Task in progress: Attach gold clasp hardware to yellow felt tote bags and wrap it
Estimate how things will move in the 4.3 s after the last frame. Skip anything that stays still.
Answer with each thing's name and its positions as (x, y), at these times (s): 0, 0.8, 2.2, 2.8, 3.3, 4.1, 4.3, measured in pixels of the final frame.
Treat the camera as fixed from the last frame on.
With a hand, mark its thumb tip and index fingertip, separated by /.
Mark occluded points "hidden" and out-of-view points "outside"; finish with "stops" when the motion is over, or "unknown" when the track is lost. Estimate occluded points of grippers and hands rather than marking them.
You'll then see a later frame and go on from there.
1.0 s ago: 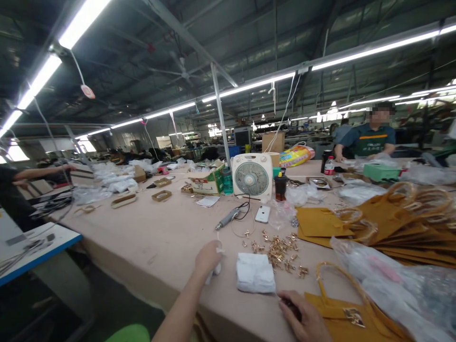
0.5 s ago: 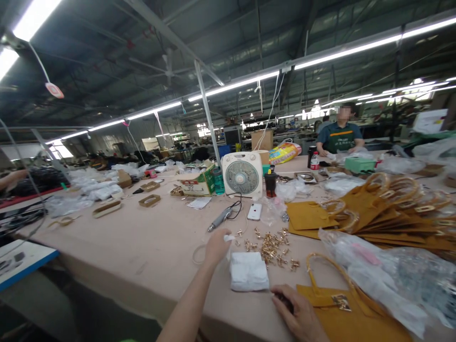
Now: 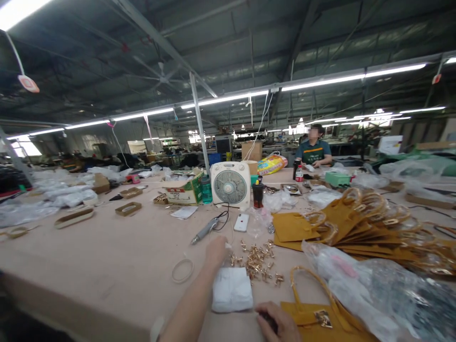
white tissue wrapping of clasp packet: (232, 289) (231, 287) (251, 303) (258, 301) (270, 302) (258, 299) (263, 292)
small crumpled white tissue wad: (228, 253) (205, 275) (239, 284) (226, 297) (232, 308) (245, 329) (246, 325)
left hand: (227, 247)/(228, 243) (210, 269)/(209, 266) (234, 300)/(246, 285) (223, 305)/(236, 285) (266, 321)/(267, 293) (254, 291)/(257, 290) (256, 286)/(255, 288)
right hand: (258, 317)/(254, 317) (251, 299)/(250, 278) (271, 307)/(266, 310) (273, 291)/(275, 279) (285, 289)/(283, 278) (266, 294)/(266, 279) (273, 290)/(269, 290)

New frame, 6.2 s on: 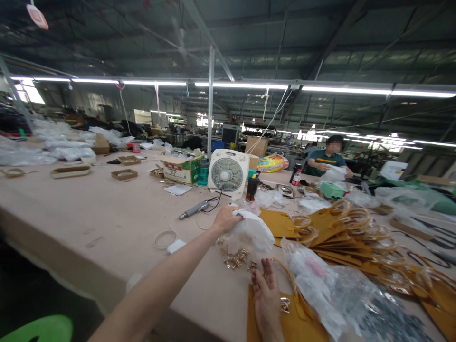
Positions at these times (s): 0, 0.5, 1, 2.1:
white tissue wrapping of clasp packet: (251, 233) (250, 235) hidden (194, 239)
right hand: (259, 271)/(267, 260) (255, 270)/(264, 257) (254, 274)/(264, 261) (243, 223)/(244, 223)

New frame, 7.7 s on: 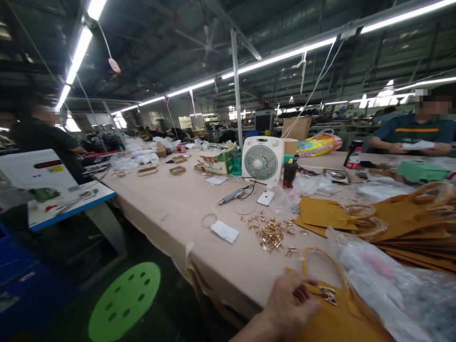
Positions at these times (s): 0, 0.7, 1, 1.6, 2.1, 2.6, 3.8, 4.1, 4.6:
flat folded white tissue packet: (224, 231) (233, 225) (234, 218) (375, 329) hidden hidden (287, 270) (290, 275) (290, 278)
left hand: (319, 306)/(319, 284) (232, 231)/(233, 223) (230, 222)/(233, 215) (359, 297)/(365, 301) (358, 314)/(366, 314) (371, 325)/(372, 302) (289, 247)/(286, 247) (284, 247)/(289, 247) (284, 256)/(298, 252)

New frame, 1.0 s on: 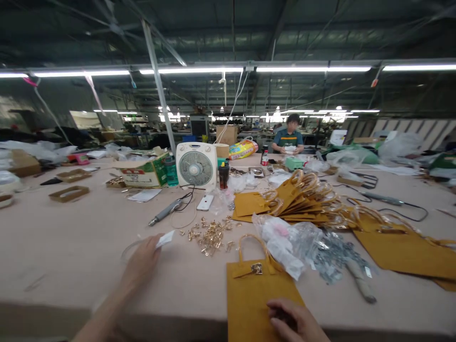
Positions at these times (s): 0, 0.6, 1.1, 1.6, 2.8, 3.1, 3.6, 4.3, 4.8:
flat folded white tissue packet: (165, 239) (273, 284) hidden hidden (217, 273) (220, 276) (221, 279) (240, 289) (223, 259)
left hand: (160, 246)/(164, 236) (266, 264)/(271, 264) (270, 276)/(274, 273) (275, 279)/(275, 262) (221, 248)/(220, 249) (217, 250)/(223, 247) (218, 258)/(230, 248) (243, 287)/(251, 271) (221, 238)/(215, 233)
right hand: (272, 319)/(265, 307) (272, 287)/(265, 272) unknown

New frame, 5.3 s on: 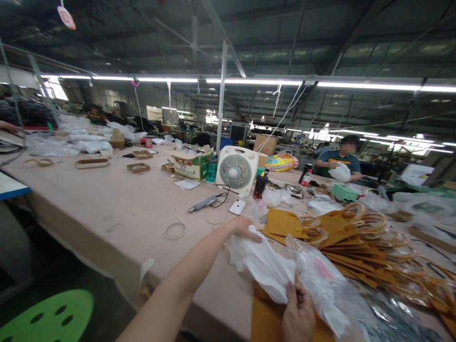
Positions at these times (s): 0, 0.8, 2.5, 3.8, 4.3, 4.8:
flat folded white tissue packet: (265, 264) (267, 262) hidden (248, 219) (294, 240) (393, 304)
left hand: (259, 244)/(251, 235) (245, 230)/(243, 227) unknown
right hand: (291, 282)/(291, 287) (296, 285)/(296, 289) (293, 292)/(292, 289) (293, 290)/(292, 285) (297, 287)/(321, 276) (404, 337)/(389, 298)

